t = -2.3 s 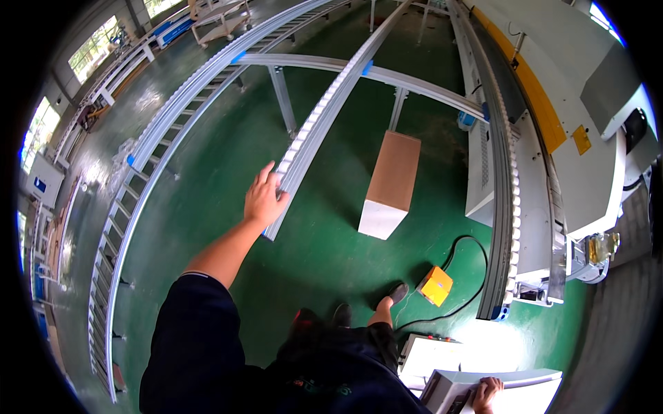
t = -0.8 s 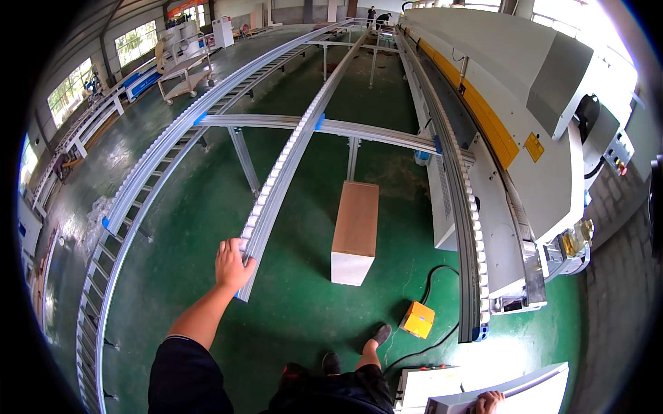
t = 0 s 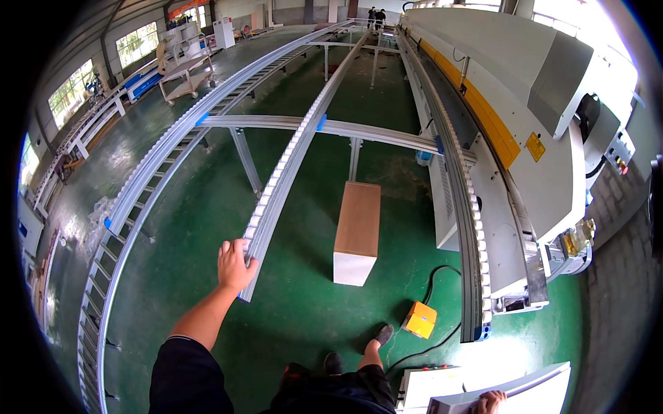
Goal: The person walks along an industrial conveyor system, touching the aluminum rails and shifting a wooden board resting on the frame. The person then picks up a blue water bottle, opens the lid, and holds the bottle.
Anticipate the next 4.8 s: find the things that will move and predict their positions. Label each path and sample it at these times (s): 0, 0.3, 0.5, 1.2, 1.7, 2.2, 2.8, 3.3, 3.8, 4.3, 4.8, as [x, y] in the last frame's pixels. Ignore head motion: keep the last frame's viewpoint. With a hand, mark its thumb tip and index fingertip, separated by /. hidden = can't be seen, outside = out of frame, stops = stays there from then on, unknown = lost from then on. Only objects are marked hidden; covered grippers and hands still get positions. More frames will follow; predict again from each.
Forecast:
left hand: [250, 260]/[243, 245] [253, 260]/[246, 229] [252, 261]/[247, 237] [251, 262]/[245, 238] [251, 259]/[246, 237] [254, 258]/[248, 234] [252, 259]/[248, 238] [252, 259]/[248, 241] [252, 257]/[246, 242] [247, 253]/[240, 240] [247, 243]/[242, 227]

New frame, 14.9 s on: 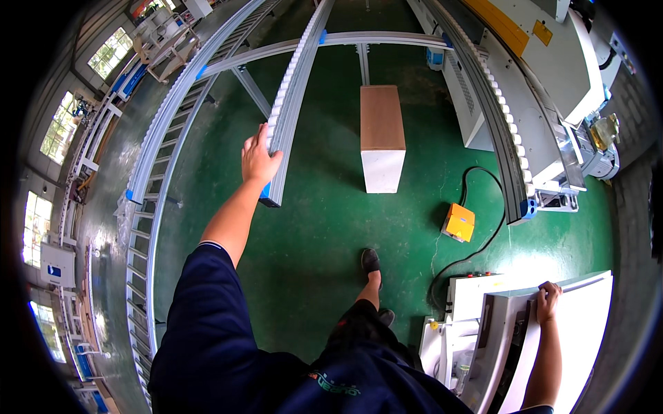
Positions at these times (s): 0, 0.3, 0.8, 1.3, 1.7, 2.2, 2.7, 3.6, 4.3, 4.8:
left hand: [277, 151]/[266, 124] [276, 151]/[267, 131] [277, 151]/[266, 124] [273, 152]/[263, 128] [278, 154]/[268, 128] [274, 155]/[266, 129] [274, 166]/[270, 158] [264, 149]/[271, 158] [259, 169]/[258, 158] [261, 171]/[263, 160]
right hand: [542, 290]/[541, 291] [542, 289]/[541, 292] [542, 290]/[541, 292] [542, 290]/[541, 291] [541, 291]/[540, 292] [542, 294]/[541, 294] [540, 309]/[540, 306] [535, 307]/[538, 302] [530, 307]/[530, 306] [530, 310]/[531, 308]

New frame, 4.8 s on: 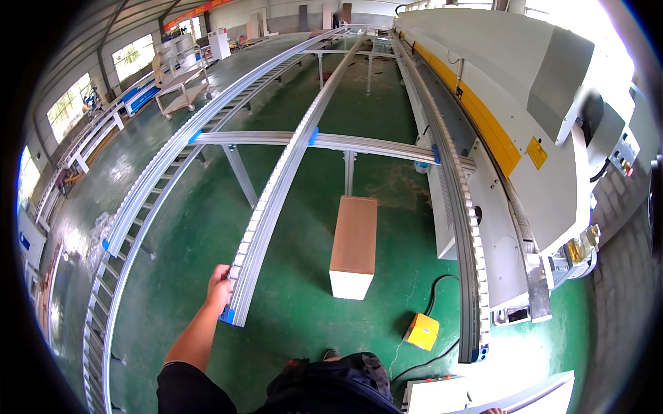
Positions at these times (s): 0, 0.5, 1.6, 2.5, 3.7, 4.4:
left hand: [230, 281]/[233, 270] [227, 265]/[231, 272] [229, 283]/[233, 273] [228, 279]/[231, 271] [219, 275]/[223, 270] [221, 273]/[224, 272]

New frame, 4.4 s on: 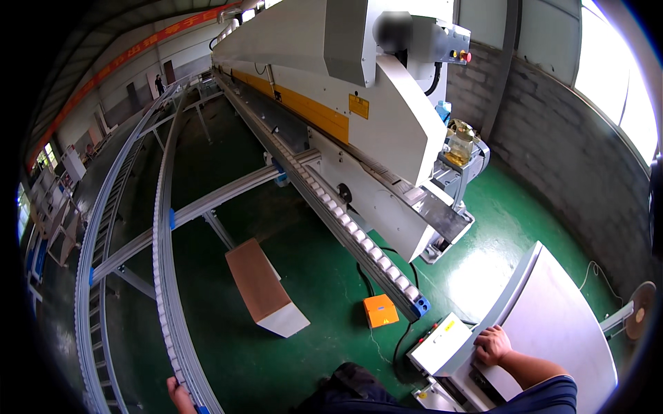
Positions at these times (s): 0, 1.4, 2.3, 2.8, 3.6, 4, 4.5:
right hand: [479, 350]/[477, 345] [487, 339]/[488, 335] [486, 341]/[488, 336] [487, 338]/[487, 335] [489, 342]/[490, 331] [490, 342]/[489, 338] [488, 346]/[490, 341]

